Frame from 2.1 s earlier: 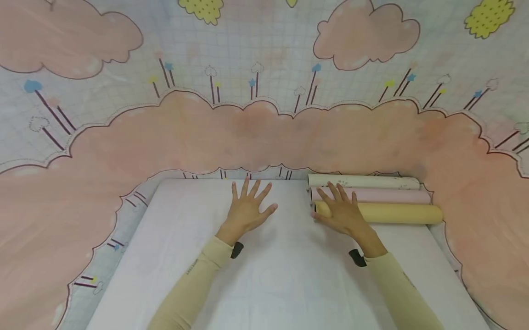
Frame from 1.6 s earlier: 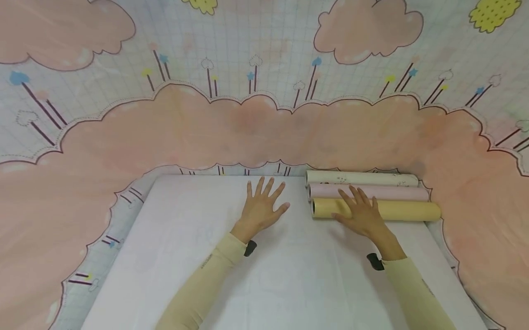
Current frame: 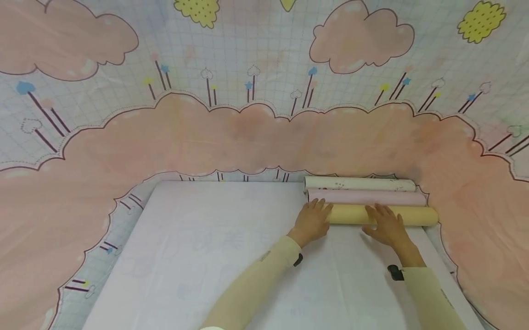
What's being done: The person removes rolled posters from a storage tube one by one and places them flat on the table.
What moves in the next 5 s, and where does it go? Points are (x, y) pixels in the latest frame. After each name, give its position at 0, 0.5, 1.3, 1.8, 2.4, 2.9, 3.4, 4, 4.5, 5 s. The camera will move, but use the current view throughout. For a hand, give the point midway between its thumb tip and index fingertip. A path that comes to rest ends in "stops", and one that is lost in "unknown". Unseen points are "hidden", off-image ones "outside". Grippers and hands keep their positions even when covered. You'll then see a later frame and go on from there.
yellow storage tube: (374, 215) (377, 219) (377, 223) (372, 226) (366, 226) (353, 226) (339, 230) (321, 227) stops
left hand: (325, 213) (328, 217) (326, 218) (322, 219) (309, 222) (294, 224) (278, 228) (266, 227) (266, 227) (262, 221)
right hand: (359, 217) (361, 218) (366, 223) (364, 225) (354, 225) (340, 227) (323, 230) (311, 228) stops

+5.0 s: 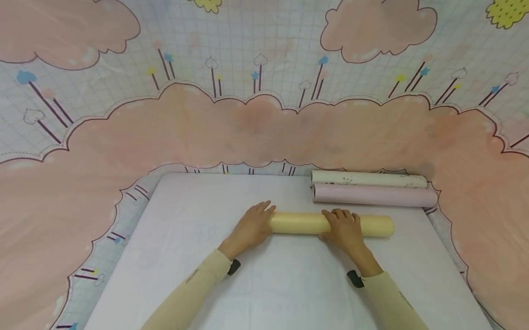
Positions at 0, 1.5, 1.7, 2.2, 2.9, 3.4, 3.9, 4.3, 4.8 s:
left hand: (267, 216) (244, 221) (246, 219) (251, 221) (252, 222) (249, 222) (243, 221) stops
right hand: (316, 224) (277, 221) (278, 222) stops

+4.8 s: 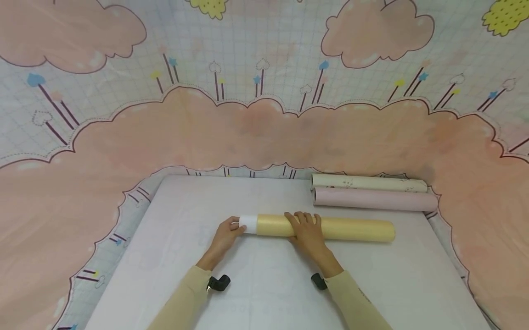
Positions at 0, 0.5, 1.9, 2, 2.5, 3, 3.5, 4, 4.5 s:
yellow storage tube: (326, 228) (326, 228) (324, 228) (326, 228) (330, 229) (333, 231) (339, 233) (346, 234) (349, 235)
left hand: (240, 223) (239, 224) (231, 222) (229, 222) (224, 221) (222, 222) (215, 223) (211, 223) (203, 223)
right hand: (282, 226) (281, 226) (279, 225) (280, 226) (285, 226) (287, 228) (292, 229) (299, 230) (302, 231)

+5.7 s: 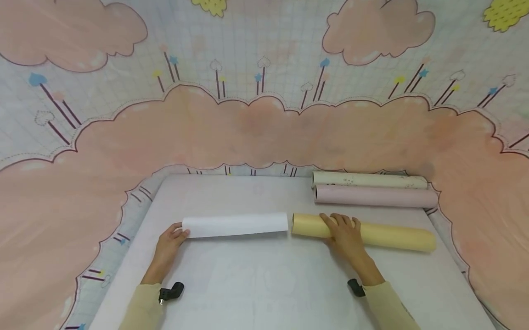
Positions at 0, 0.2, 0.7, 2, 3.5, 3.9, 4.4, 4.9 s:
yellow storage tube: (364, 234) (367, 233) (371, 229) (384, 214) stops
photo poster with white back: (236, 225) (232, 223) (232, 217) (241, 208) (270, 215) (278, 216) (291, 223) (294, 222)
left hand: (184, 226) (181, 225) (181, 224) (189, 213) (214, 212) (226, 212) (237, 215) (239, 215)
right hand: (316, 228) (320, 228) (326, 228) (342, 214) (327, 202) (301, 217) (289, 229) (291, 228)

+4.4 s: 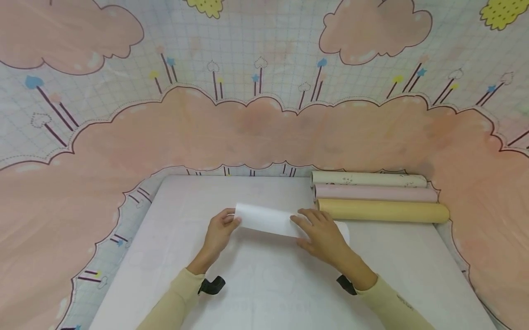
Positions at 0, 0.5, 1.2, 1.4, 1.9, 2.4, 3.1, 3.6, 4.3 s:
photo poster with white back: (290, 224) (293, 223) (281, 232) (281, 232) (279, 227) (277, 227) (277, 225) (277, 225) (279, 219)
left hand: (236, 216) (237, 216) (228, 213) (227, 210) (228, 203) (239, 221) (234, 220) (238, 217) (236, 213)
right hand: (288, 229) (290, 229) (298, 218) (301, 217) (302, 216) (303, 219) (308, 218) (306, 221) (311, 213)

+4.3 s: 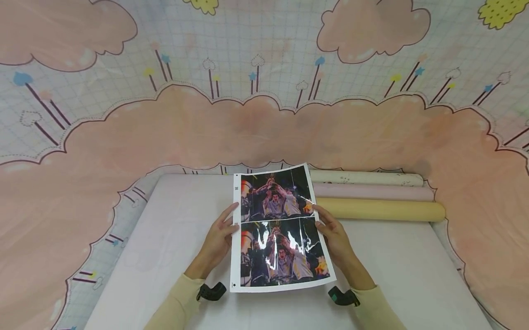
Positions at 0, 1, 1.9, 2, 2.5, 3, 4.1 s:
photo poster with white back: (277, 219) (280, 216) (278, 213) (278, 214) (272, 218) (261, 217) (234, 216)
left hand: (233, 213) (238, 218) (235, 221) (235, 222) (231, 222) (220, 221) (194, 218)
right hand: (309, 212) (312, 207) (310, 216) (309, 214) (299, 219) (288, 219) (266, 217)

